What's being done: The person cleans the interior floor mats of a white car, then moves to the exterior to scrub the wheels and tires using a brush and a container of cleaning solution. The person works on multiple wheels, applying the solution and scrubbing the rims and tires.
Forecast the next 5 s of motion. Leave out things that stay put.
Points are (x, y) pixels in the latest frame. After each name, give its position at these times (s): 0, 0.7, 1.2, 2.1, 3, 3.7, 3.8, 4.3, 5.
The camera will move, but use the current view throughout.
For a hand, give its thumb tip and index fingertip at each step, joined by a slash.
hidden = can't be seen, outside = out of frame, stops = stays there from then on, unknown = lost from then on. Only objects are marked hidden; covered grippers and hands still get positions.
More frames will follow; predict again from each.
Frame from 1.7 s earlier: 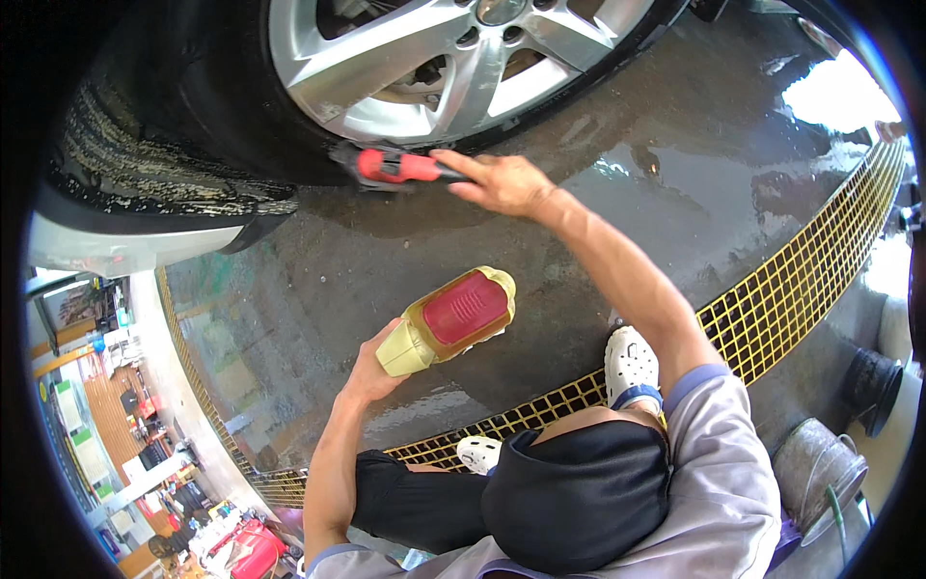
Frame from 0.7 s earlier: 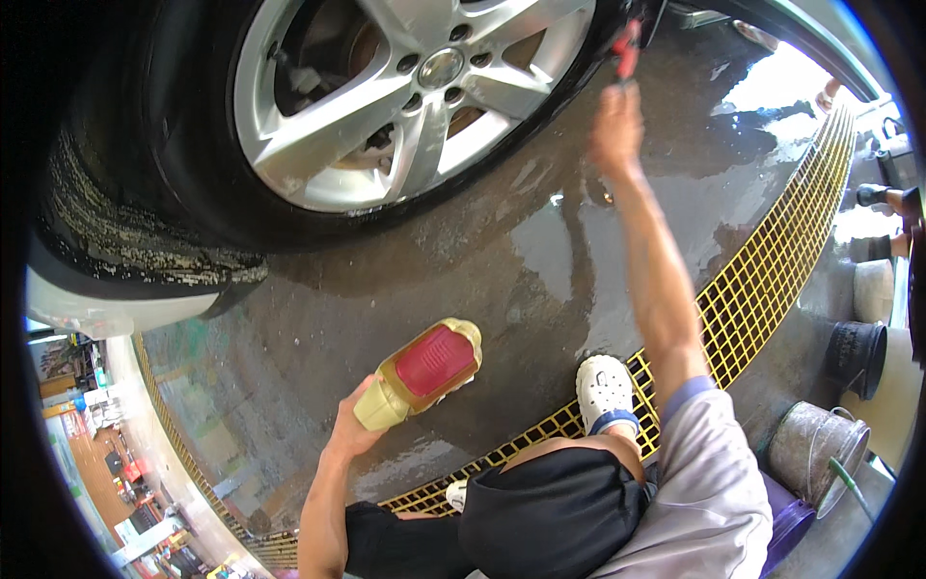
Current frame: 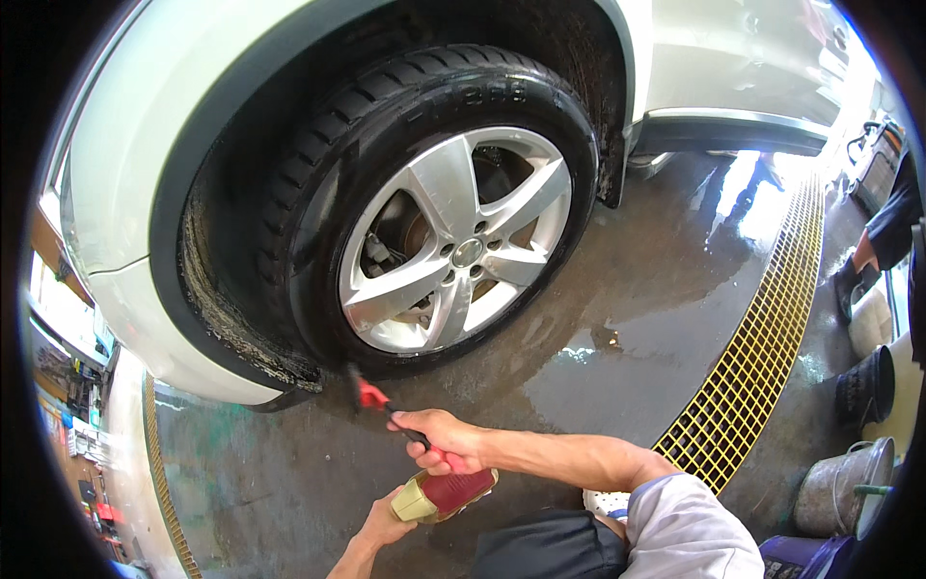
red and black tire brush: (394, 414) (612, 174) (369, 285) (607, 208) (563, 483) hidden hidden hidden hidden
cut-open yellow plastic jug: (441, 495) (444, 490) (446, 492) (446, 487) (468, 521) hidden hidden hidden hidden
left hand: (417, 522)/(414, 493) (416, 525)/(416, 495) (420, 522)/(418, 493) (417, 520)/(415, 491) (456, 564)/(440, 537) unknown
right hand: (397, 415)/(395, 427) (611, 179)/(599, 181) (355, 341)/(371, 313) (596, 230)/(610, 223) (620, 487)/(555, 524) unknown

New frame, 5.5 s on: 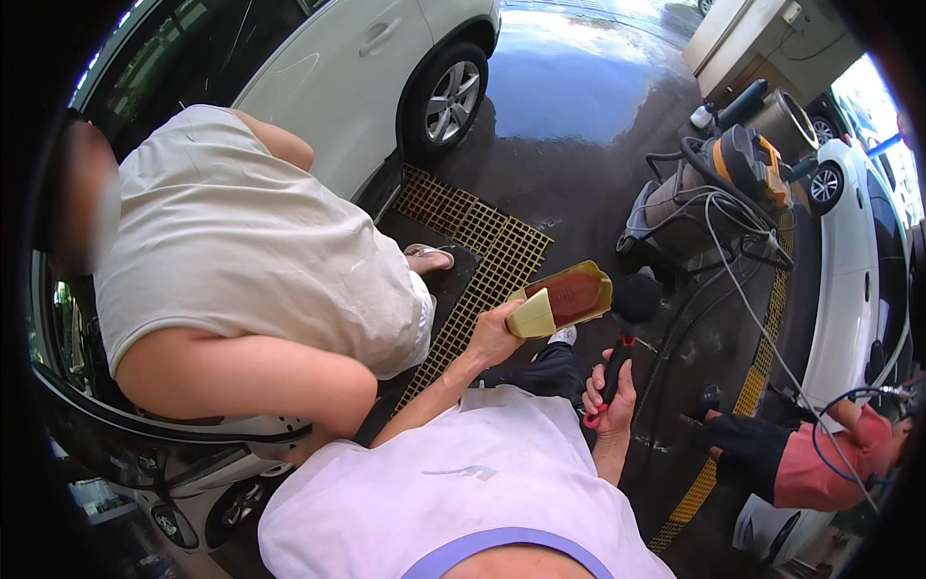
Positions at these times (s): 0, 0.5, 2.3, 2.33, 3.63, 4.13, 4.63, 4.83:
red and black tire brush: (622, 347) (626, 146) (427, 146) (424, 138) (482, 128) (466, 57) (481, 131) (488, 87)
cut-open yellow plastic jug: (560, 301) (564, 175) (488, 173) (488, 174) (456, 176) (459, 186) (459, 183) (458, 195)
left hand: (528, 327)/(531, 308) (556, 206)/(546, 189) (488, 184)/(480, 182) (486, 185)/(478, 182) (473, 188)/(462, 187) (469, 203)/(462, 201) (477, 198)/(465, 196) (481, 204)/(468, 205)
right hand: (633, 362)/(607, 353) (637, 149)/(624, 156) (443, 140)/(428, 140) (442, 132)/(428, 129) (484, 125)/(483, 128) (476, 62)/(473, 56) (484, 135)/(484, 126) (484, 98)/(485, 92)

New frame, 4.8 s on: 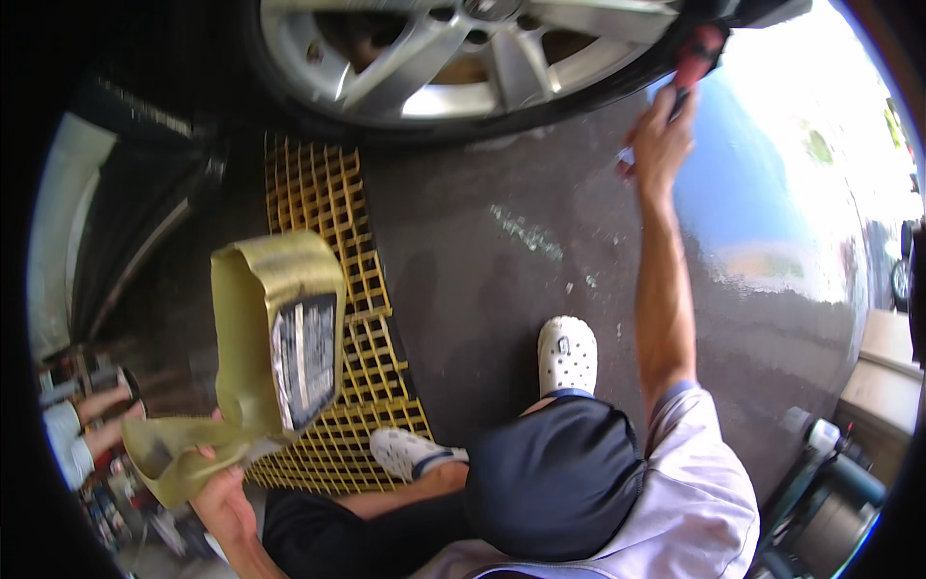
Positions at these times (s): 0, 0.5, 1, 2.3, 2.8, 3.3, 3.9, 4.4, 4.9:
red and black tire brush: (686, 80) (425, 183) (364, 131) (286, 194) outside (312, 56) (393, 171) hidden (365, 159)
cut-open yellow plastic jug: (258, 355) (256, 368) (231, 353) (207, 345) (215, 362) (211, 363) (220, 352) (223, 351) (230, 380)
left hand: (229, 478)/(207, 448) (236, 481)/(214, 436) (212, 482)/(181, 440) (207, 468)/(185, 442) (216, 477)/(197, 453) (216, 484)/(191, 451) (218, 479)/(189, 428) (235, 466)/(195, 399) (234, 459)/(215, 430)
right hand: (648, 94)/(667, 84) (410, 205)/(432, 190) (389, 163)/(380, 121) (297, 199)/(296, 210) outside (314, 102)/(310, 101) (406, 198)/(421, 187) unknown

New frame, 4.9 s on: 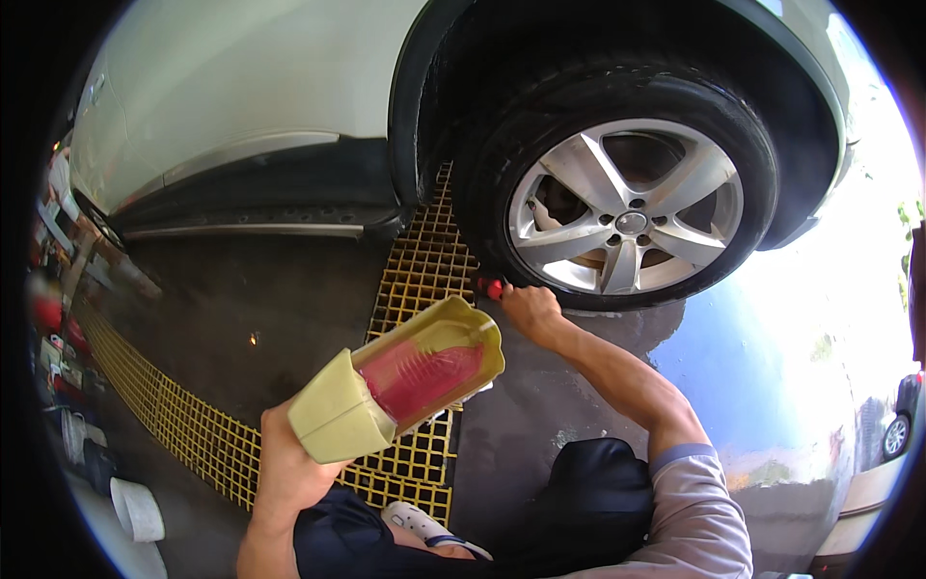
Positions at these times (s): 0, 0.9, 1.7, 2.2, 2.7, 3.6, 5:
red and black tire brush: (496, 289) (767, 251) (708, 312) (626, 321) (465, 268) (631, 328) hidden
cut-open yellow plastic jug: (405, 379) (403, 360) (434, 337) (322, 385) (332, 384) (359, 409) hidden
left hand: (354, 442)/(349, 411) (343, 435)/(333, 376) (363, 411)/(356, 373) (272, 459)/(260, 421) (283, 457)/(264, 403) (298, 456)/(303, 424) unknown
right hand: (508, 305)/(505, 283) (760, 264)/(758, 258) (704, 319)/(714, 312) (632, 318)/(613, 318) (473, 279)/(464, 283) (654, 342)/(646, 319) unknown

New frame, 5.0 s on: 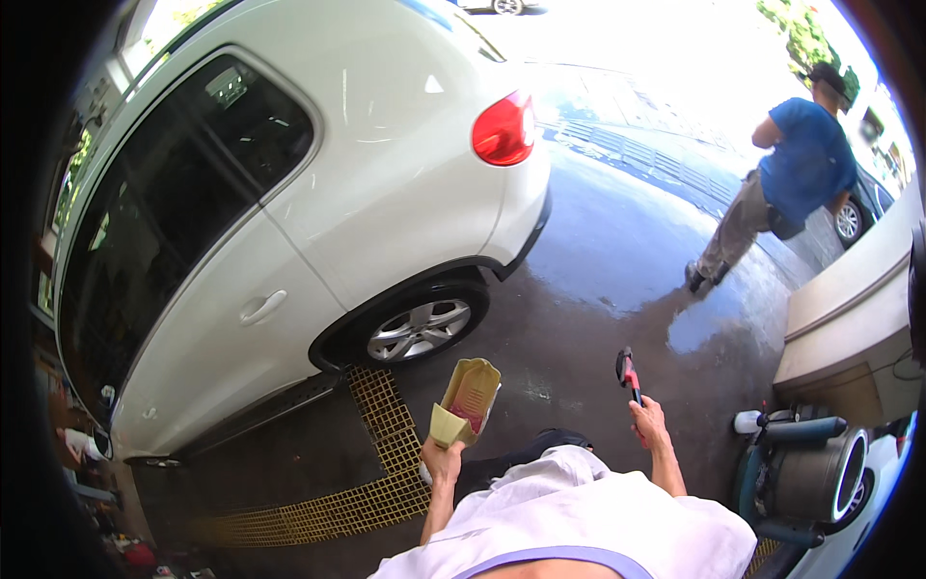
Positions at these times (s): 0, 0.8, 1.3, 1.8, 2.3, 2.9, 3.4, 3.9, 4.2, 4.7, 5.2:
red and black tire brush: (634, 388) (711, 208) (668, 110) (600, 53) (554, 36) (453, 27) (405, 50) (381, 63) (361, 70) (349, 106) (364, 137)
cut-open yellow plastic jug: (466, 402) (617, 197) (606, 113) (545, 81) (493, 51) (443, 49) (408, 49) (380, 61) (367, 73) (372, 106) (386, 134)
left hand: (458, 442)/(451, 429) (603, 212)/(599, 204) (603, 122)/(597, 119) (550, 86)/(542, 86) (496, 55)/(491, 56) (451, 51)/(444, 51) (418, 49)/(414, 48) (391, 57)/(388, 57) (376, 68)/(375, 68) (377, 97)/(380, 101) (389, 126)/(393, 130)
right hand: (631, 402)/(632, 404) (709, 213)/(708, 220) (671, 114)/(671, 121) (602, 54)/(603, 59) (555, 37)/(556, 40) (462, 26)/(458, 27) (409, 46)/(410, 48) (380, 60)/(382, 62) (361, 67)/(362, 68) (347, 102)/(347, 104) (360, 133)/(360, 136)

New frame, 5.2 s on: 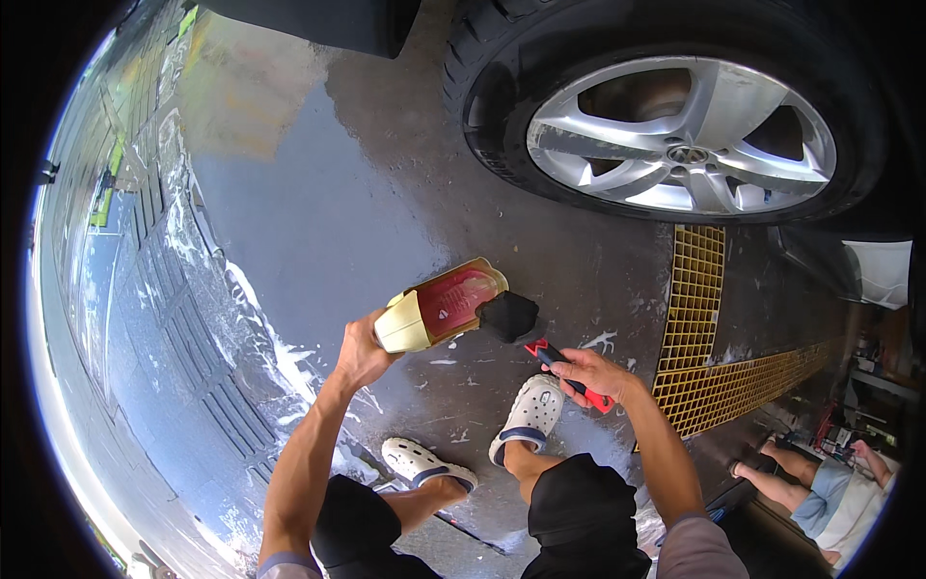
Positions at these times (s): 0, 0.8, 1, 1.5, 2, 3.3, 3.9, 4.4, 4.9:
red and black tire brush: (541, 352) (806, 202) (805, 125) (498, 116) (755, 263) (830, 201) (694, 256) (573, 233) (568, 151)
left hand: (405, 347)/(399, 320) (401, 337)/(397, 314) (403, 337)/(402, 316) (398, 332)/(398, 313) (397, 331)/(400, 313) (387, 344)/(394, 320) (385, 344)/(393, 321) (389, 341)/(391, 322) (396, 340)/(397, 320)
right hand: (555, 367)/(550, 377) (801, 240)/(784, 174) (742, 145)/(804, 126) (552, 183)/(551, 128) (759, 264)/(756, 251) (809, 223)/(837, 224) (674, 267)/(695, 262) (560, 238)/(582, 238) (542, 206)/(587, 145)

